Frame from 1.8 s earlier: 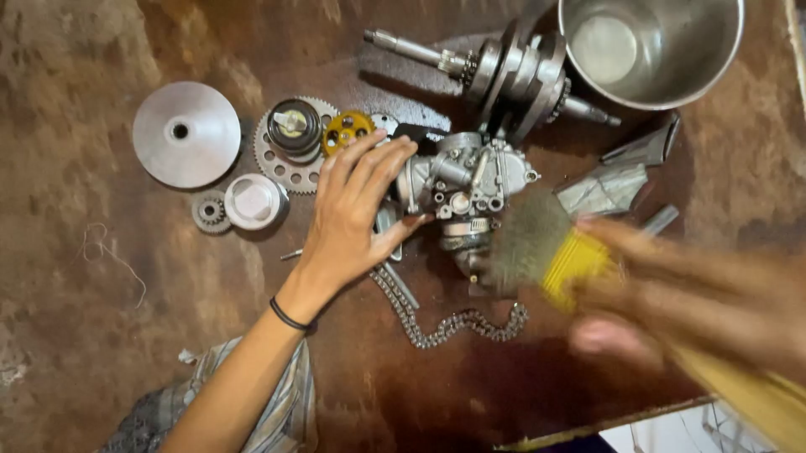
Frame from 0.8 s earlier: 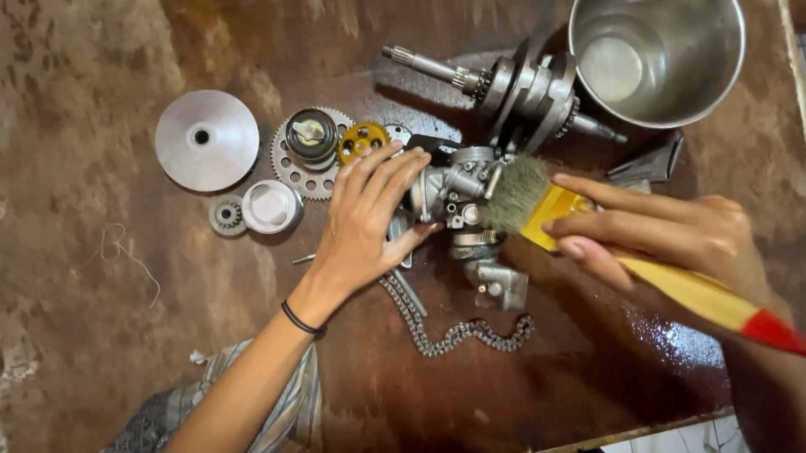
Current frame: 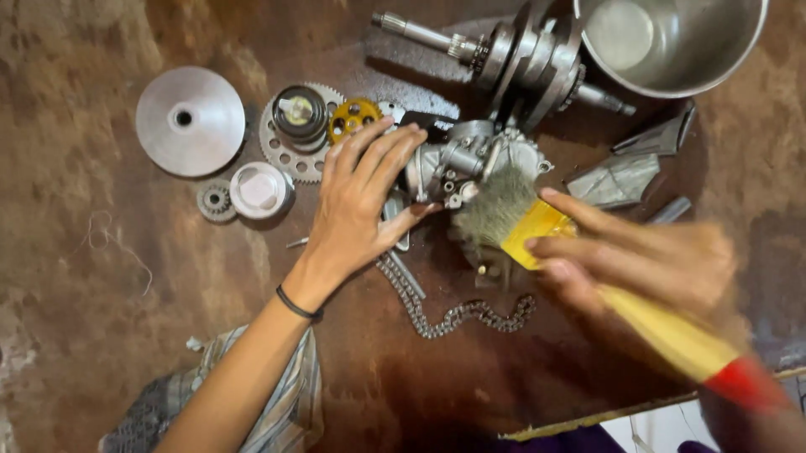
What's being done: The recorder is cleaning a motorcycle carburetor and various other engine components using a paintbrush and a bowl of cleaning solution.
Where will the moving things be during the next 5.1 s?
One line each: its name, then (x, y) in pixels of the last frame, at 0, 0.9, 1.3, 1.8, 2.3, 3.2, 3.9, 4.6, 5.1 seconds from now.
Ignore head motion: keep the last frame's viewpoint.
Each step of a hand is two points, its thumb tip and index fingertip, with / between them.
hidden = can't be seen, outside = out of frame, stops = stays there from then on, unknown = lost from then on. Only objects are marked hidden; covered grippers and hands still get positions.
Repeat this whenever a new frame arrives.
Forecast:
yellow paintbrush with red tip: (594, 279) (574, 274) (530, 291) (651, 212) (656, 221) (629, 215) outside (737, 24) (573, 277)
metal carburetor: (466, 174) (467, 172) (473, 171) (482, 187) (484, 180) (465, 207) (473, 204) (474, 195) (472, 202)
left hand: (433, 211)/(419, 134) (434, 212)/(420, 131) (436, 211)/(420, 134) (449, 219)/(431, 142) (447, 213)/(441, 131) (458, 237)/(457, 142) (463, 231)/(445, 132) (464, 224)/(433, 132) (454, 232)/(434, 139)
right hand: (559, 262)/(560, 235) (534, 214)/(528, 215) (482, 249)/(489, 243) (606, 159)/(598, 169) (614, 184)/(607, 177) (546, 238)/(556, 204) outside (707, 2)/outside (521, 280)/(537, 237)

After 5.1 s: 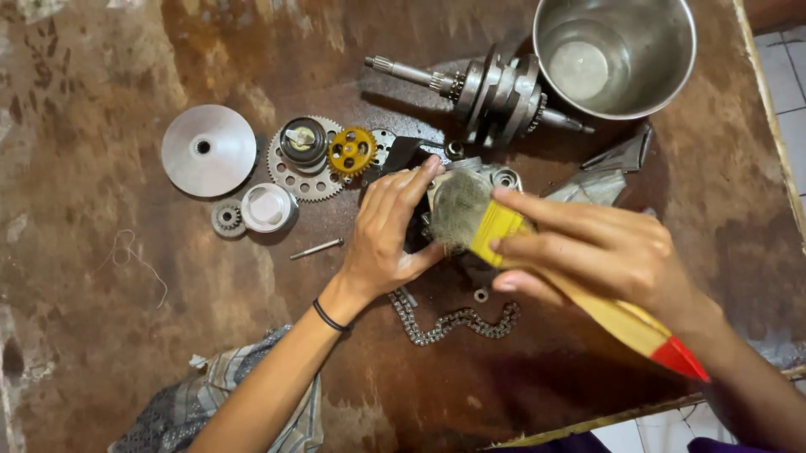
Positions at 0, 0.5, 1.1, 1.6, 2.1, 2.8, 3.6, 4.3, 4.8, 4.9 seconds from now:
yellow paintbrush with red tip: (554, 273) (549, 274) (582, 260) (590, 257) (573, 247) (586, 213) (577, 228) (596, 246) (584, 241) (556, 198)
left hand: (452, 244)/(430, 163) (461, 242)/(426, 157) (446, 236)/(434, 179) (454, 239)/(433, 182) (448, 243)/(435, 184) (453, 234)/(437, 182) (453, 240)/(435, 187) (447, 238)/(433, 184) (450, 242)/(434, 185) (450, 236)/(429, 189)
right hand: (510, 278)/(521, 240) (501, 275)/(502, 235) (514, 263)/(506, 243) (530, 266)/(515, 250) (524, 251)/(519, 237) (530, 225)/(523, 216) (520, 211)/(521, 194) (541, 248)/(534, 241) (524, 258)/(514, 244) (497, 188)/(494, 160)

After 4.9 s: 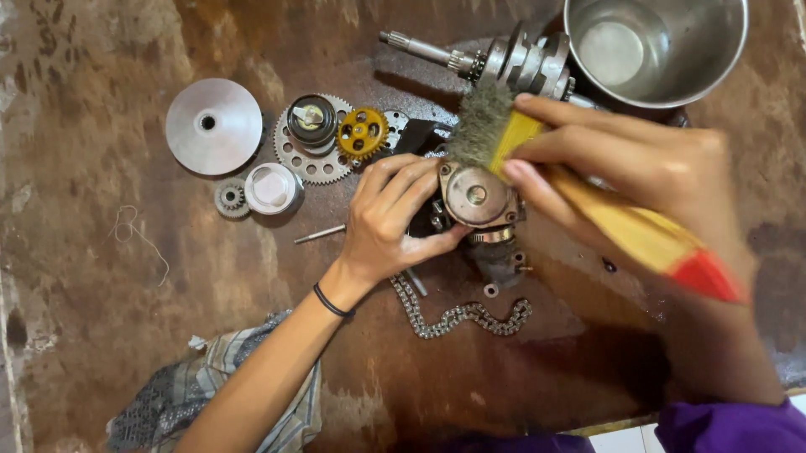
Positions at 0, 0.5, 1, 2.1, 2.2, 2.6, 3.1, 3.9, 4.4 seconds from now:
yellow paintbrush with red tip: (579, 191) (553, 184) (616, 242) (644, 202) (630, 217) (611, 246) (611, 224) (619, 272) (602, 257)
right hand: (513, 177)/(512, 146) (501, 182)/(514, 162) (561, 220)/(557, 205) (570, 209)/(562, 213) (574, 179)/(574, 180) (549, 279)/(537, 262) (543, 240)/(537, 226) (558, 246)/(554, 237) (551, 305)/(541, 296)

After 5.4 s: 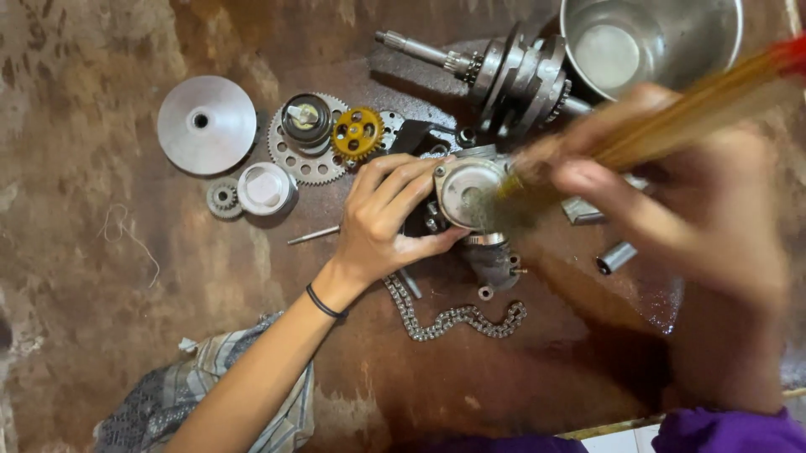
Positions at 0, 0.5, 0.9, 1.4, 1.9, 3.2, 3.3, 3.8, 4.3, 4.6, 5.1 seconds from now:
yellow paintbrush with red tip: (617, 145) (693, 3) outside (780, 43) (660, 165) (712, 170) (707, 176) (603, 256) (584, 237) (529, 243) (555, 214)
left hand: (459, 224)/(442, 175) (458, 233)/(441, 173) (462, 230)/(444, 170) (460, 228)/(444, 169) (461, 227)/(444, 169) (463, 235)/(446, 176) (466, 235)/(449, 175) (466, 238)/(449, 172) (459, 241)/(444, 177) (462, 234)/(439, 154) (470, 242)/(435, 155)
right hand: (586, 175)/(584, 153) outside outside (745, 21)/(749, 9) (562, 202)/(568, 153) (681, 200)/(655, 110) (689, 216)/(650, 130) (518, 274)/(497, 225) (538, 253)/(523, 218) (466, 255)/(467, 215) (490, 218)/(486, 186)

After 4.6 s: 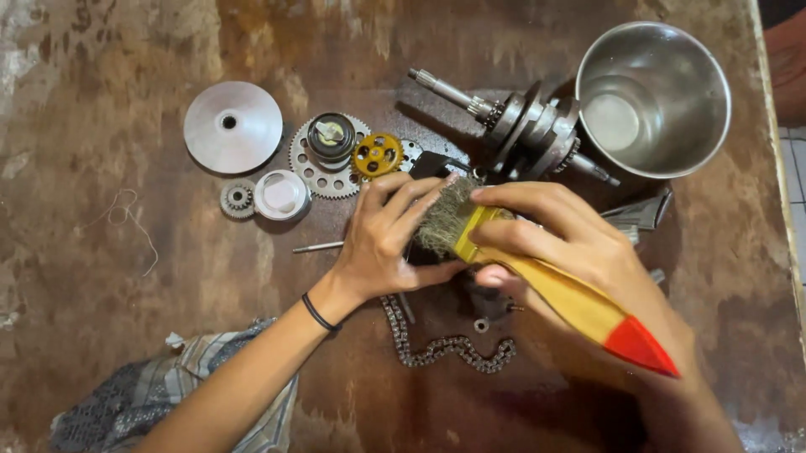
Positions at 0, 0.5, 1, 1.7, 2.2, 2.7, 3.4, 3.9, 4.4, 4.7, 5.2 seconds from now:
yellow paintbrush with red tip: (535, 269) (561, 245) (658, 239) (668, 221) (631, 224) (638, 191) (681, 175) (639, 211) (655, 226) (648, 287) (564, 346)
right hand: (476, 274)/(480, 238) (501, 242)/(499, 213) (585, 241)/(582, 222) (602, 207)/(588, 199) (579, 222)/(578, 216) (592, 189)/(577, 193) (637, 152)/(607, 161) (588, 212)/(577, 200) (604, 233)/(583, 210) (574, 285)/(547, 242) (526, 334)/(505, 302)

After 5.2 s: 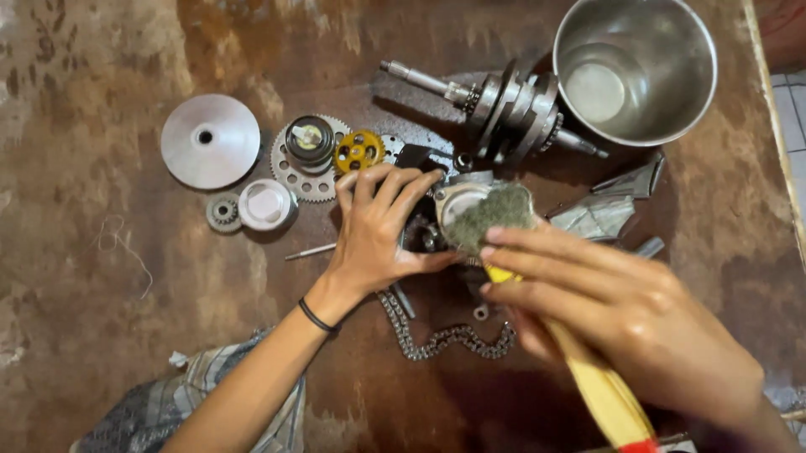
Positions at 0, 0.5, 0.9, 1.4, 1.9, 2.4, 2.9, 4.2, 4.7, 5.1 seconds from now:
yellow paintbrush with red tip: (554, 327) (579, 300) (547, 328) (570, 308) (611, 276) (623, 309) (599, 377) (546, 364) (546, 372) (576, 377)
left hand: (457, 258)/(434, 174) (459, 261)/(431, 177) (451, 263)/(432, 177) (447, 260)/(432, 177) (453, 265)/(431, 176) (454, 269)/(427, 176) (454, 273)/(427, 184) (454, 274)/(423, 184) (460, 279)/(424, 187) (452, 277)/(421, 189)
right hand: (517, 318)/(493, 288) (515, 274)/(522, 263) (482, 311)/(480, 301) (507, 268)/(505, 272) (531, 241)/(534, 254) (557, 279)/(550, 282) (549, 327)/(548, 332) (519, 301)/(505, 300) (532, 313)/(513, 320) (560, 319)/(534, 326)

